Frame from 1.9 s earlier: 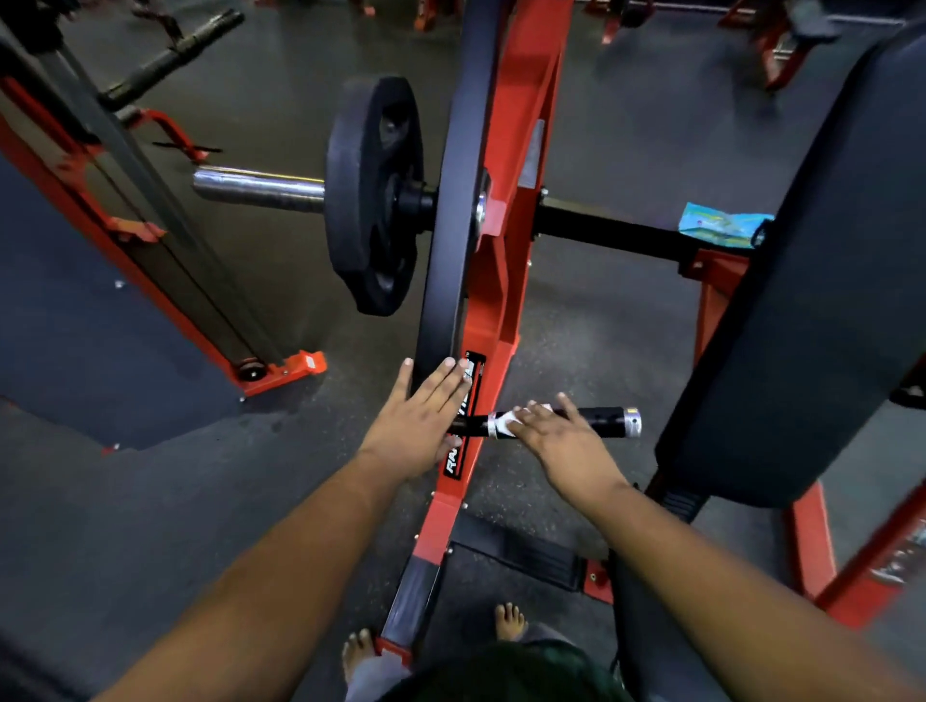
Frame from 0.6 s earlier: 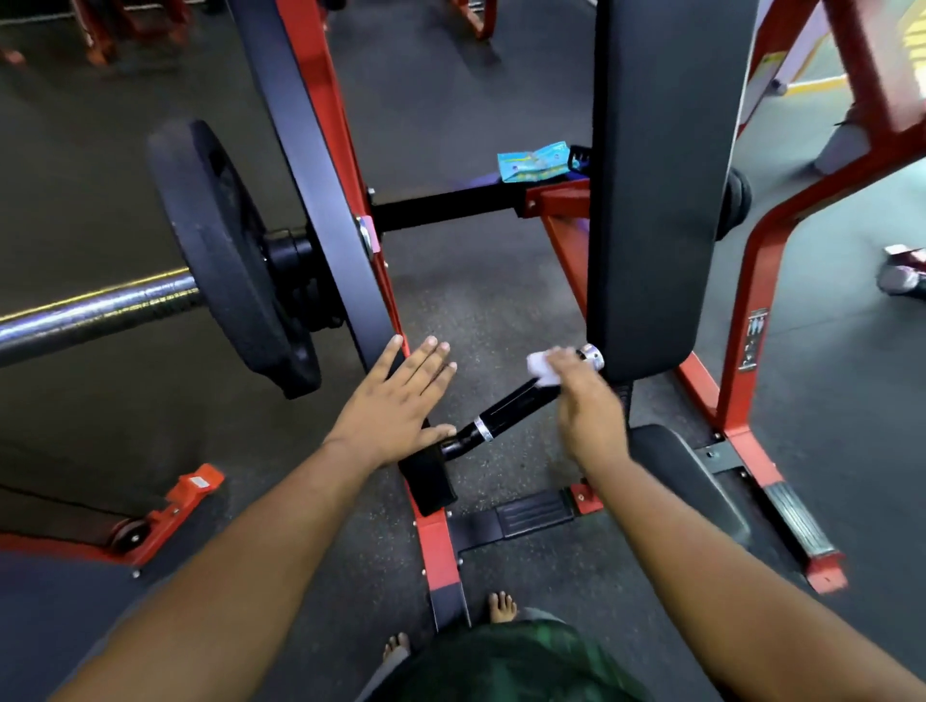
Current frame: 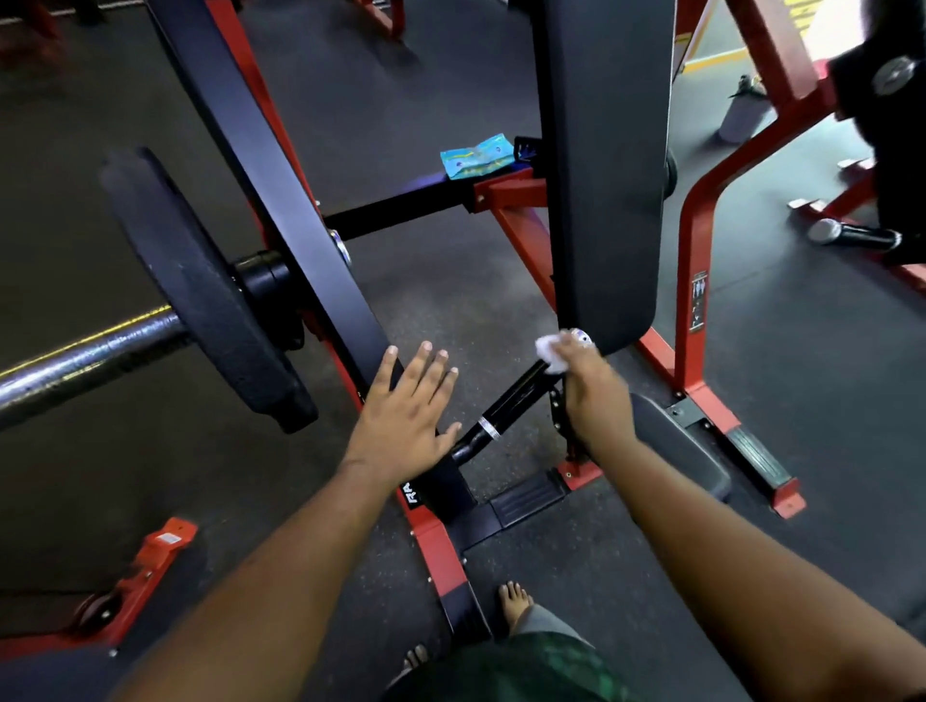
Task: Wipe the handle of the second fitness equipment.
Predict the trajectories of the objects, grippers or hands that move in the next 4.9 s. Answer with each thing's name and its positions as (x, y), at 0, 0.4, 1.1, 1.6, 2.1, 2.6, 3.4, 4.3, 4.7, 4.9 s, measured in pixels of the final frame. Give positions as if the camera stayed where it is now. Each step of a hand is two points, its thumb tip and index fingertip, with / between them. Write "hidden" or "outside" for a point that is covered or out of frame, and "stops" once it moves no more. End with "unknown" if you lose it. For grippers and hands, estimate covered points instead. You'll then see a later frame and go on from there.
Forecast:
white cleaning wipe: (553, 352) (496, 405) (542, 361) (500, 368) (473, 417) (480, 424) (579, 355) (512, 442) (556, 394) (514, 435)
right hand: (580, 377)/(558, 343) (521, 434)/(493, 406) (570, 386)/(546, 351) (537, 373)/(507, 356) (505, 426)/(467, 409) (516, 463)/(480, 431) (584, 388)/(584, 350) (520, 446)/(514, 428) (550, 397)/(541, 384) (520, 437)/(512, 427)

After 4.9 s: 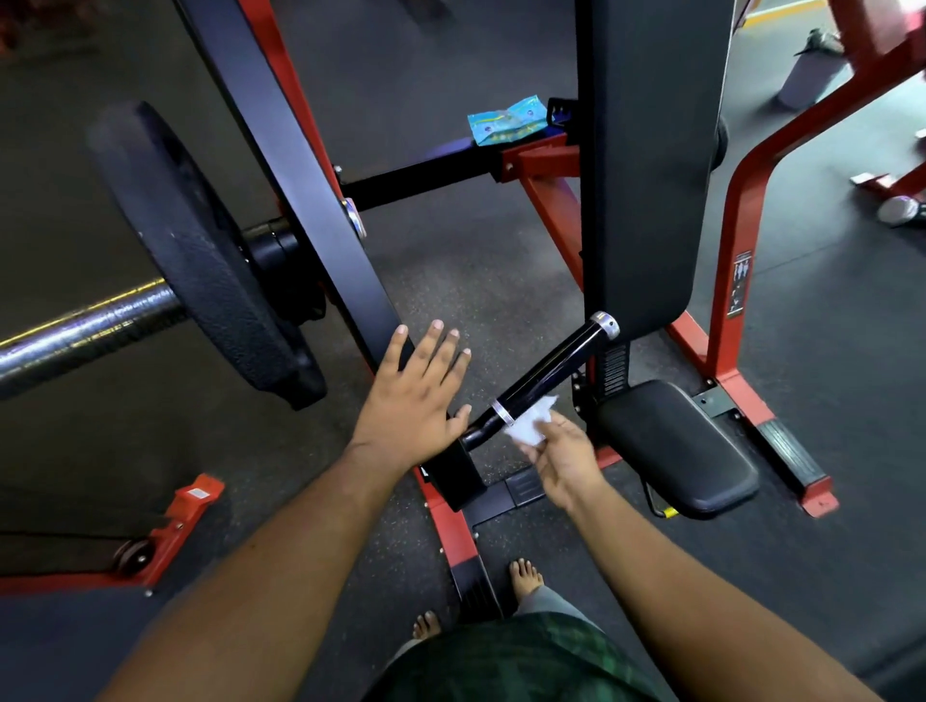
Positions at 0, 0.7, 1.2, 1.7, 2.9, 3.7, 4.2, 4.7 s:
white cleaning wipe: (530, 421) (606, 364) (574, 390) (523, 431) (512, 413) (550, 344) (402, 506) (126, 679)
left hand: (464, 401)/(460, 344) (466, 403)/(461, 345) (465, 402)/(459, 344) (465, 402)/(459, 344) (465, 399)/(460, 340) (470, 428)/(447, 366) (376, 584)/(341, 503) outside
right hand: (536, 423)/(527, 412) (601, 377)/(597, 359) (582, 403)/(584, 377) (541, 439)/(518, 419) (546, 426)/(511, 398) (581, 358)/(556, 345) (416, 510)/(399, 498) (141, 673)/(107, 660)

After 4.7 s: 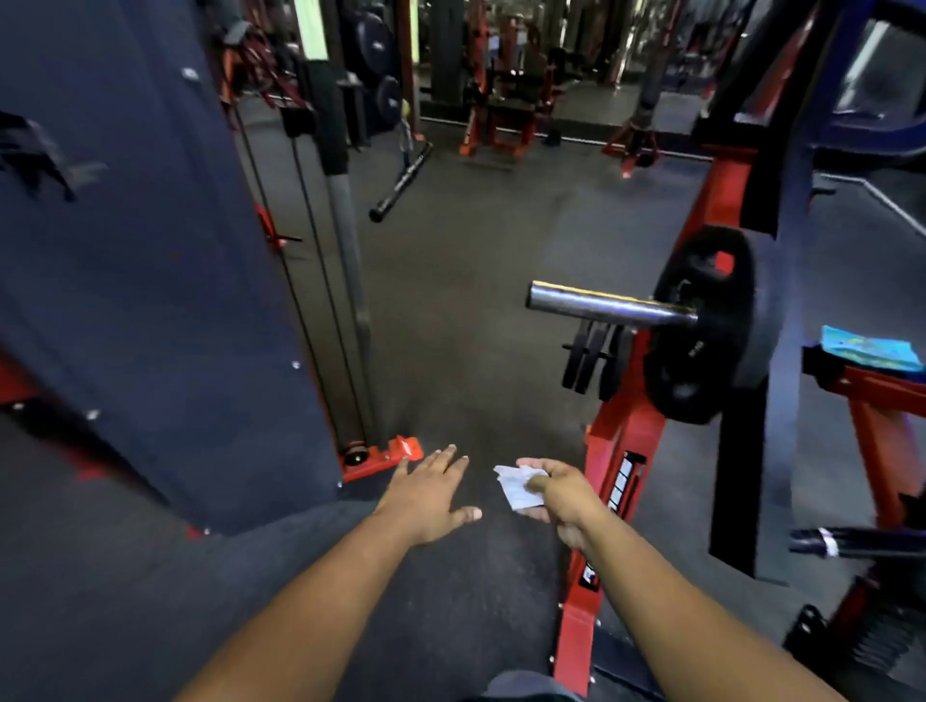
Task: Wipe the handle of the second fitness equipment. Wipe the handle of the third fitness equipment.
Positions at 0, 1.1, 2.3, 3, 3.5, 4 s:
white cleaning wipe: (519, 486) (441, 197) (407, 160) (420, 160) (422, 152) (413, 159)
left hand: (480, 507)/(465, 448) (434, 211)/(418, 181) (424, 181)/(396, 165) (421, 176)/(398, 177) (418, 175)/(395, 175) (413, 176)/(391, 175)
right hand: (530, 490)/(517, 469) (446, 196)/(437, 199) (423, 169)/(410, 159) (439, 164)/(422, 157) (435, 158)/(423, 149) (427, 174)/(414, 164)

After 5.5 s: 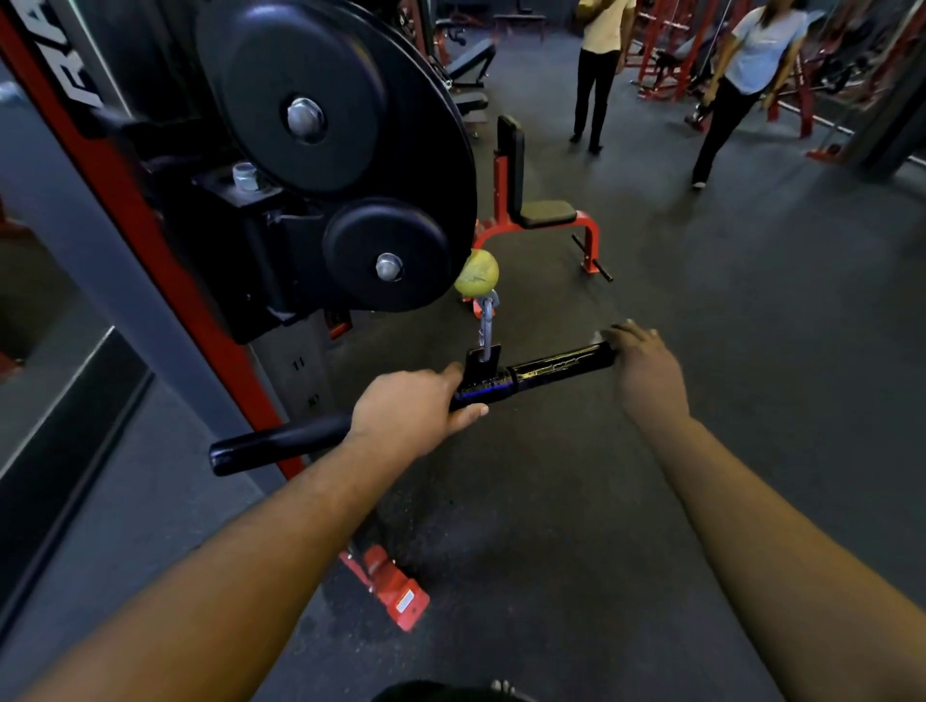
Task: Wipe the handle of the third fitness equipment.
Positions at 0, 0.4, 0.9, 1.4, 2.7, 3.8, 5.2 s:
white cleaning wipe: (600, 339) (634, 330) (527, 366) (612, 384) (633, 373) (579, 358) (568, 339)
left hand: (481, 400)/(455, 365) (483, 406)/(454, 372) (476, 409)/(451, 371) (486, 412)/(459, 377) (490, 415)/(463, 383) (479, 407)/(453, 373) (483, 398)/(455, 368)
right hand: (627, 357)/(609, 341) (662, 354)/(646, 343) (561, 404)/(535, 370) (607, 388)/(621, 364) (615, 378)/(620, 361) (581, 396)/(571, 351) (575, 371)/(557, 335)

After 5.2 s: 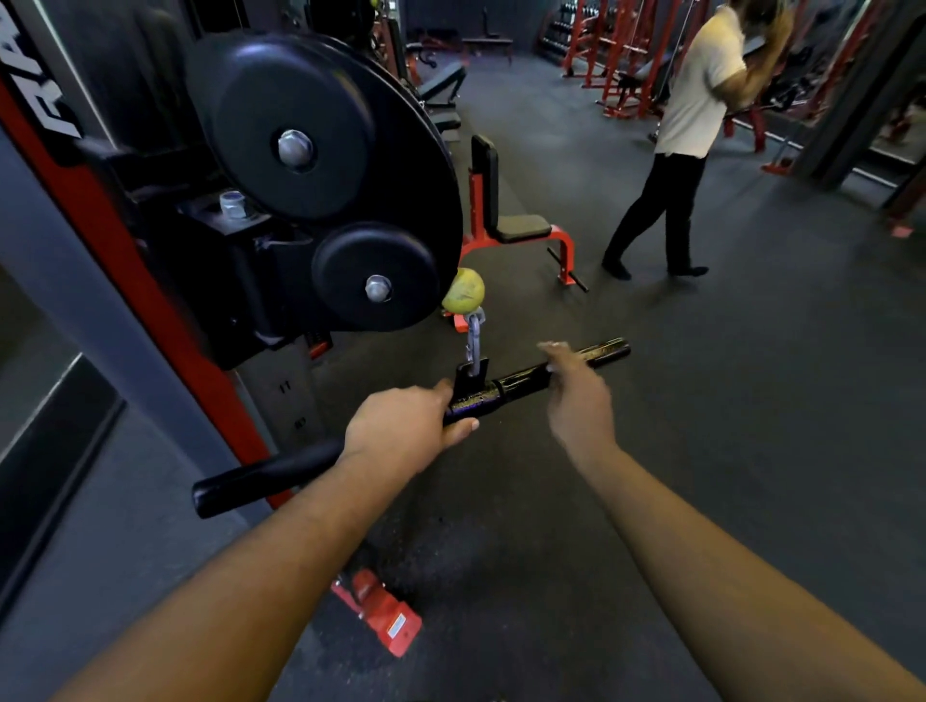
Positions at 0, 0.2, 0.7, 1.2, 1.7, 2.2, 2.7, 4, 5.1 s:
white cleaning wipe: (553, 352) (498, 386) (503, 386) (545, 372) (600, 348) (600, 343) (500, 398) (571, 399) (532, 397)
right hand: (561, 382)/(542, 348) (514, 404)/(492, 370) (517, 420)/(500, 379) (551, 401)/(542, 356) (614, 370)/(597, 346) (623, 368)/(612, 334) (510, 437)/(493, 396) (571, 408)/(577, 395) (531, 397)/(531, 380)

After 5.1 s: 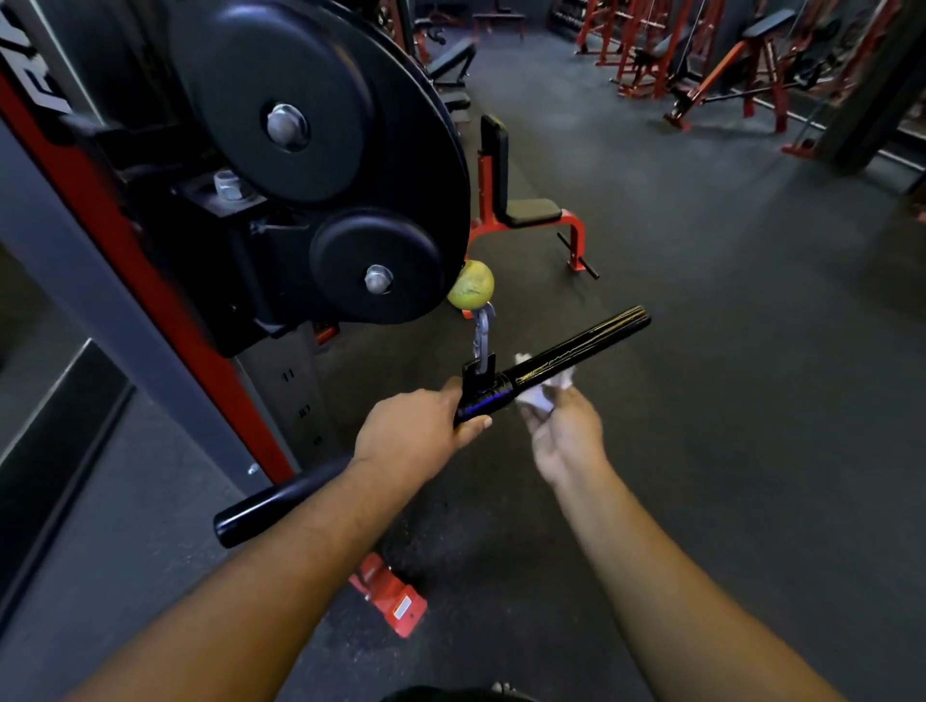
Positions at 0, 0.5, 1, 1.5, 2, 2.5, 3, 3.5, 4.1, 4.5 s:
white cleaning wipe: (541, 388) (621, 313) (556, 319) (530, 361) (517, 374) (421, 407) (425, 386) (431, 370) (446, 397) (418, 498)
black straight cable bar handle: (483, 398) (480, 398) (477, 398) (475, 398) (477, 386) (443, 371) (449, 385) (465, 371) (482, 389) (471, 398)
left hand: (486, 412)/(458, 382) (484, 412)/(451, 383) (477, 413)/(447, 383) (477, 410)/(446, 380) (417, 441)/(387, 380) (343, 491)/(316, 453) (344, 509)/(308, 495) (363, 530)/(320, 532) (377, 557)/(335, 554) (369, 562)/(328, 558)
right hand: (540, 388)/(540, 371) (641, 326)/(622, 315) (581, 322)/(559, 318) (544, 381)/(517, 361) (531, 411)/(515, 371) (419, 453)/(406, 411) (448, 415)/(424, 374) (461, 407)/(431, 373) (470, 432)/(439, 401) (453, 507)/(420, 470)

